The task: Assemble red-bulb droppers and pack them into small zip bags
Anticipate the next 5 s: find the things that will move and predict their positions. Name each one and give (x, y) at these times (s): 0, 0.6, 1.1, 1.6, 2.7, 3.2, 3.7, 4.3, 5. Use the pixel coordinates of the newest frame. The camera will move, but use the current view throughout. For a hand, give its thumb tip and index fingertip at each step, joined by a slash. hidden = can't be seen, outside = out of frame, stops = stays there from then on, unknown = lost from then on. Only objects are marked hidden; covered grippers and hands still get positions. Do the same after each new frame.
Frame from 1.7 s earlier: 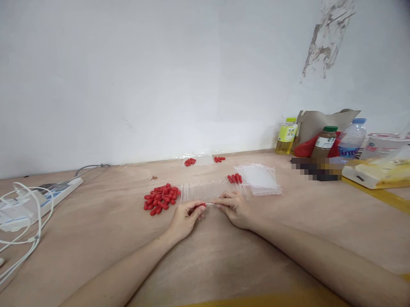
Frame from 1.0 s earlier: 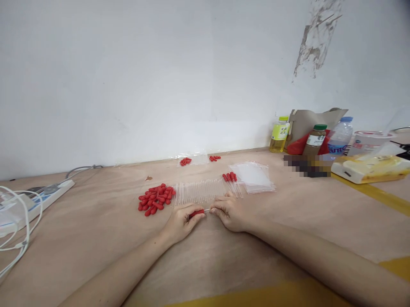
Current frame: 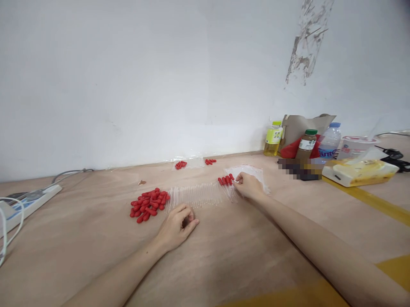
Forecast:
red rubber bulb: hidden hidden hidden hidden (177, 195) (194, 207) (192, 209) (193, 216) (192, 218)
clear glass dropper tube: hidden hidden hidden hidden (214, 199) (209, 204) (207, 209) (209, 213) (206, 217)
left hand: (196, 219)/(192, 224) (196, 220)/(195, 223) (197, 220)/(195, 223) (197, 221)/(196, 224) (178, 197)/(178, 195) (194, 211)/(192, 205) (197, 211)/(200, 208) (201, 218)/(202, 217) (197, 219)/(202, 214)
right hand: (237, 182)/(237, 181) (232, 184)/(233, 185) (222, 184)/(225, 187) (220, 185)/(222, 186) (221, 203)/(217, 204) (216, 206)/(214, 207) (213, 211)/(211, 212) (213, 212)/(211, 216) (210, 219)/(208, 222)

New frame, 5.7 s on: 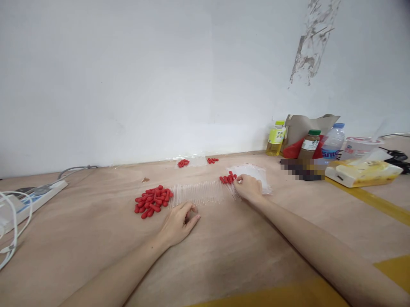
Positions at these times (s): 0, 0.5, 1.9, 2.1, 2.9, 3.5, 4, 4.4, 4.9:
red rubber bulb: hidden hidden hidden hidden hidden hidden (169, 187) (192, 204) (189, 205)
clear glass dropper tube: hidden hidden hidden hidden (212, 214) (211, 211) (212, 212) (213, 202) (208, 205)
left hand: (197, 216)/(196, 215) (197, 216)/(198, 215) (198, 215)/(198, 217) (198, 216)/(198, 216) (174, 194)/(169, 194) (173, 192)/(174, 194) (169, 189)/(171, 188) (193, 210)/(194, 211) (197, 210)/(199, 205)
right hand: (236, 180)/(236, 182) (234, 182)/(236, 181) (230, 186)/(231, 187) (228, 184)/(230, 185) (219, 215)/(221, 208) (214, 212)/(215, 211) (215, 210)/(216, 212) (218, 202)/(216, 204) (213, 207)/(207, 208)

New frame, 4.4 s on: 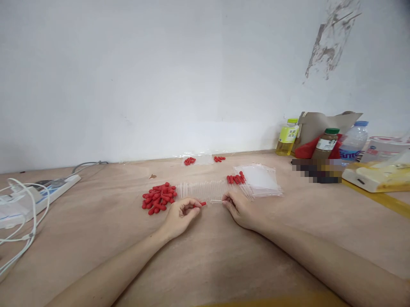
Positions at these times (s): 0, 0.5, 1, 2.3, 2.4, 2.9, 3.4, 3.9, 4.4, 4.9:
red rubber bulb: (201, 204) (199, 205) (203, 215) (236, 176) (240, 175) (250, 176) stops
clear glass dropper tube: (220, 201) (216, 204) (217, 212) (243, 185) (244, 186) hidden hidden hidden hidden (252, 189)
left hand: (199, 208)/(201, 210) (203, 209)/(205, 203) (208, 217)/(209, 219) (201, 214)/(204, 214) (201, 214)/(204, 215) (201, 214)/(204, 215) (200, 214)/(204, 215) (201, 214)/(204, 215) (197, 210)/(198, 211) (174, 191)/(176, 191)
right hand: (225, 202)/(223, 203) (220, 207)/(214, 207) (221, 211)/(216, 214) (238, 181)/(239, 179) (238, 183)/(239, 182) (235, 186)/(237, 190) (232, 185)/(234, 185) (236, 182)/(240, 184) (238, 204)/(246, 209) (226, 214)/(228, 208)

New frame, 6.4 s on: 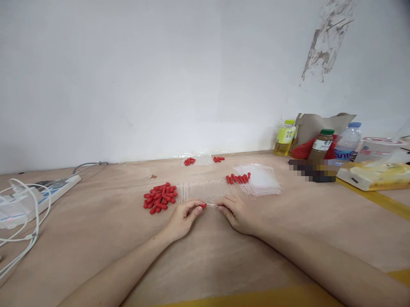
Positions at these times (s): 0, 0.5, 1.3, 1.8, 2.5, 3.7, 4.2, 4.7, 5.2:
red rubber bulb: (201, 206) (203, 215) (205, 212) (231, 168) (245, 177) hidden hidden hidden hidden
clear glass dropper tube: (217, 206) (217, 212) (215, 212) (240, 180) (250, 188) hidden hidden hidden hidden
left hand: (203, 208)/(207, 207) (207, 216)/(211, 217) (204, 217)/(215, 211) (201, 213)/(202, 197) (202, 215)/(206, 209) (203, 215)/(199, 219) (203, 216)/(205, 210) (172, 192)/(173, 193) (173, 189)/(173, 191)
right hand: (221, 208)/(216, 208) (221, 211)/(213, 212) (215, 212)/(214, 221) (239, 182)/(237, 185) (249, 177)/(254, 174) (233, 185)/(233, 189) (230, 187)/(230, 185) (227, 198)/(227, 199) (228, 206)/(227, 206)

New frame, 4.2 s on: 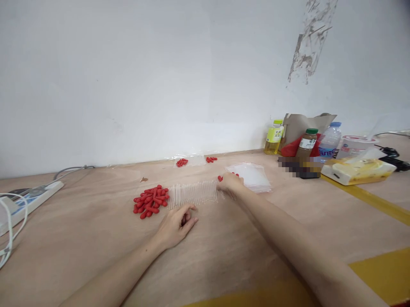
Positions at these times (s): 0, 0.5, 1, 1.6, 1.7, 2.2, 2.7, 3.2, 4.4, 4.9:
red rubber bulb: hidden hidden (164, 191) (195, 209) (196, 208) (196, 214) (195, 220) (196, 215) (236, 177) (237, 177)
clear glass dropper tube: hidden (219, 199) (216, 203) (213, 204) (212, 205) (211, 211) (211, 216) (209, 215) (241, 188) (241, 188)
left hand: (195, 218)/(197, 212) (164, 195)/(164, 196) (164, 192)/(165, 194) (197, 211)/(196, 201) (197, 211)/(200, 205) (201, 216)/(203, 216) (202, 220)/(204, 221) (200, 220)/(203, 204) (195, 221)/(197, 219) (195, 221)/(197, 219)
right hand: (222, 188)/(222, 186) (218, 198)/(219, 199) (220, 206)/(219, 207) (218, 207)/(211, 204) (217, 208)/(210, 206) (215, 212)/(207, 212) (214, 215)/(211, 218) (210, 214)/(209, 223) (236, 182)/(236, 178) (222, 184)/(225, 190)

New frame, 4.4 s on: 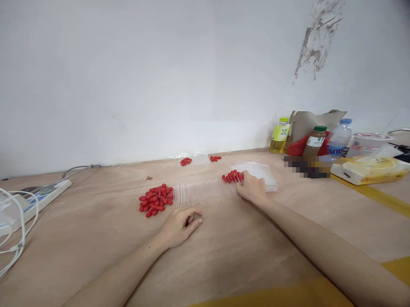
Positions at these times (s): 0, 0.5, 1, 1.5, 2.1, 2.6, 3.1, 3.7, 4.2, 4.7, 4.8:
red rubber bulb: hidden hidden hidden (168, 194) (200, 215) (200, 209) (200, 210) (201, 217) (202, 221) (225, 180) (232, 176)
clear glass dropper tube: hidden hidden hidden hidden (226, 195) (220, 200) (215, 209) (215, 214) (215, 217) (235, 190) (240, 185)
left hand: (201, 220)/(202, 218) (201, 220)/(202, 218) (194, 209)/(192, 211) (174, 193)/(168, 198) (194, 213)/(193, 214) (202, 211)/(204, 212) (203, 211)/(206, 212) (206, 217)/(208, 220) (207, 221)/(210, 224) (199, 214)/(199, 215) (200, 214)/(199, 218)
right hand: (241, 181)/(242, 177) (227, 183)/(230, 189) (226, 182)/(228, 183) (229, 197)/(223, 191) (231, 196)/(228, 198) (227, 204)/(218, 202) (221, 210)/(212, 208) (219, 213)/(216, 217) (215, 217)/(217, 224) (232, 191)/(236, 198) (235, 183)/(240, 191)

